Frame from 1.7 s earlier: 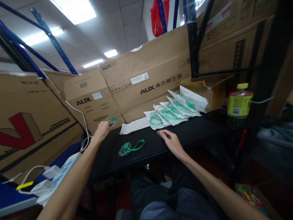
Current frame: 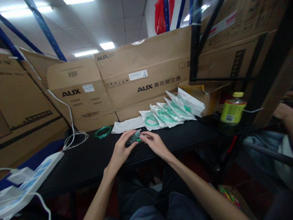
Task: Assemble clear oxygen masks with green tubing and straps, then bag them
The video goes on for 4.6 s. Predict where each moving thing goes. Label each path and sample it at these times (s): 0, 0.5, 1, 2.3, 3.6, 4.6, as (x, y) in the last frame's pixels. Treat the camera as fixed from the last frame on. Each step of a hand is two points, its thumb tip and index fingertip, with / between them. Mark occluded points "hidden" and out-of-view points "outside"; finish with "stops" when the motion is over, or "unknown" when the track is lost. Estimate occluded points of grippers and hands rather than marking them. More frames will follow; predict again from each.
clear oxygen mask: (135, 137) (139, 134) (143, 137) (142, 150) (143, 137) (146, 132)
green elastic strap: (137, 141) (145, 135) (143, 139) (137, 142) (139, 143) (138, 141)
small metal nose clip: hidden hidden (140, 137) (137, 151) (140, 139) (143, 133)
left hand: (136, 141)/(137, 132) (139, 140)/(137, 133) (144, 144)/(141, 132) (134, 139)/(137, 140) (144, 147)/(143, 148) (136, 144)/(135, 149)
right hand: (141, 137)/(139, 135) (144, 133)/(145, 131) (145, 134)/(143, 132) (140, 142)/(141, 146) (145, 133)/(145, 131) (148, 130)/(149, 129)

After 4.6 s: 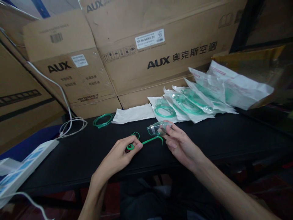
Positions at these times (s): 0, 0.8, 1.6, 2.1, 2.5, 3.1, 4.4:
clear oxygen mask: (158, 129) (157, 130) (150, 136) (151, 132) (152, 134) (151, 137) (158, 136)
green elastic strap: (144, 142) (58, 155) (57, 159) (61, 158) stops
small metal nose clip: (153, 130) (151, 131) (143, 139) (143, 134) (145, 134) (147, 136) (154, 133)
left hand: (142, 145)/(140, 150) (64, 154)/(66, 155) (83, 147)/(86, 140) (143, 133)/(145, 139) (142, 133)/(144, 142) (146, 137)/(148, 136) (148, 137)/(147, 138)
right hand: (164, 126)/(164, 123) (164, 125)/(163, 124) (156, 130)/(154, 128) (155, 133)/(157, 127) (149, 138)/(156, 130) (151, 138)/(151, 135) (156, 135)/(152, 131)

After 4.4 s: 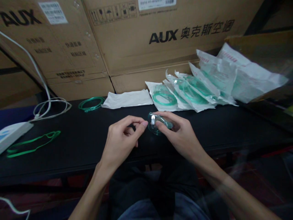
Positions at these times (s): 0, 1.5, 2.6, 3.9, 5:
clear oxygen mask: (158, 123) (160, 130) (148, 124) (148, 128) (144, 126)
small metal nose clip: (153, 120) (154, 124) (140, 125) (116, 137) (75, 143)
left hand: (146, 124)/(144, 125) (151, 129)/(148, 121) (143, 133)/(144, 120) (119, 140)/(118, 136) (72, 149)/(76, 134)
right hand: (155, 122)/(151, 117) (157, 125)/(151, 127) (149, 132)/(147, 120) (146, 129)/(146, 125) (142, 130)/(140, 121)

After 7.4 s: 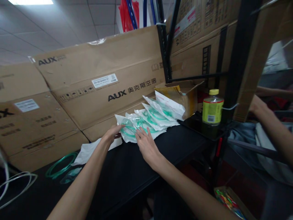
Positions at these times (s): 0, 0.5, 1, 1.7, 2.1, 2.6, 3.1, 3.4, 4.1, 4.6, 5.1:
white and clear plastic pouch: (127, 128) (104, 122) (102, 121) (110, 127) (96, 132) (96, 139) (97, 145) (97, 147) (102, 145) (106, 141) (102, 144)
coiled green tubing: (129, 130) (104, 124) (104, 121) (112, 130) (123, 146) (142, 154) (144, 155) (142, 157) (145, 156) (143, 157) (139, 162)
clear oxygen mask with green strap: hidden (102, 113) (93, 112) (102, 117) (110, 139) (123, 147) (125, 149) (125, 151) (129, 149) (129, 149) (125, 156)
left hand: (126, 125)/(125, 127) (100, 121)/(100, 122) (97, 122)/(101, 120) (94, 128)/(107, 132) (91, 136)/(94, 137) (88, 144)/(88, 145) (91, 144)/(92, 144) (98, 146)/(99, 143) (122, 136)/(118, 132) (102, 145)/(99, 141) (94, 141)/(94, 140)
right hand: (138, 141)/(134, 136) (134, 143)/(129, 141) (126, 132)/(126, 127) (118, 132)/(122, 135) (128, 144)/(132, 149) (147, 157)/(147, 161) (151, 156)/(149, 161) (151, 156)/(146, 164) (150, 155)/(146, 164) (150, 155)/(145, 164) (144, 159)/(140, 170)

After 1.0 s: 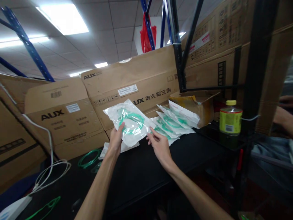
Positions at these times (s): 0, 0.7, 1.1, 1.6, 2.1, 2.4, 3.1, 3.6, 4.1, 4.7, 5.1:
white and clear plastic pouch: (129, 122) (134, 128) (120, 132) (119, 138) (120, 143) (121, 144) (122, 145) (124, 142) (124, 143) (120, 147) (122, 145)
coiled green tubing: (131, 123) (136, 131) (145, 145) (162, 154) (164, 155) (163, 155) (165, 155) (165, 154) (161, 159) (132, 171) (134, 171)
clear oxygen mask with green strap: (123, 115) (128, 119) (135, 138) (146, 146) (148, 147) (148, 148) (151, 148) (152, 147) (149, 152) (116, 175) (118, 175)
left hand: (125, 123)/(126, 122) (122, 128)/(130, 132) (117, 135)/(117, 136) (113, 142)/(112, 142) (116, 142)/(115, 142) (122, 144)/(122, 142) (138, 138)/(134, 135) (121, 144)/(119, 141) (119, 139)/(118, 139) (103, 166)/(105, 160) (126, 153)/(129, 146)
right hand: (148, 133)/(147, 129) (141, 133)/(143, 136) (150, 144)/(152, 149) (168, 155)/(167, 160) (172, 155)/(168, 160) (172, 154)/(166, 162) (170, 154)/(166, 162) (171, 153)/(165, 162) (166, 157)/(161, 167) (138, 162)/(141, 170) (139, 162)/(142, 170)

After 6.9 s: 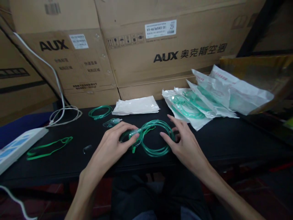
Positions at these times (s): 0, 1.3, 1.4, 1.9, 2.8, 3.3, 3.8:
coiled green tubing: (157, 138) (162, 144) (164, 147) (159, 147) (159, 144) (159, 142) (167, 140)
clear oxygen mask with green strap: (131, 136) (127, 128) (119, 131) (123, 137) (122, 141) stops
left hand: (139, 134)/(138, 132) (135, 131)/(135, 126) (128, 131)/(127, 126) (137, 134)/(135, 127) (153, 131)/(152, 130) (164, 127)/(157, 130) (168, 120)/(158, 129)
right hand: (162, 132)/(167, 115) (155, 126)/(154, 132) (155, 127)/(153, 131) (156, 127)/(153, 127) (162, 125)/(155, 123) (162, 123)/(156, 118) (163, 122)/(159, 118)

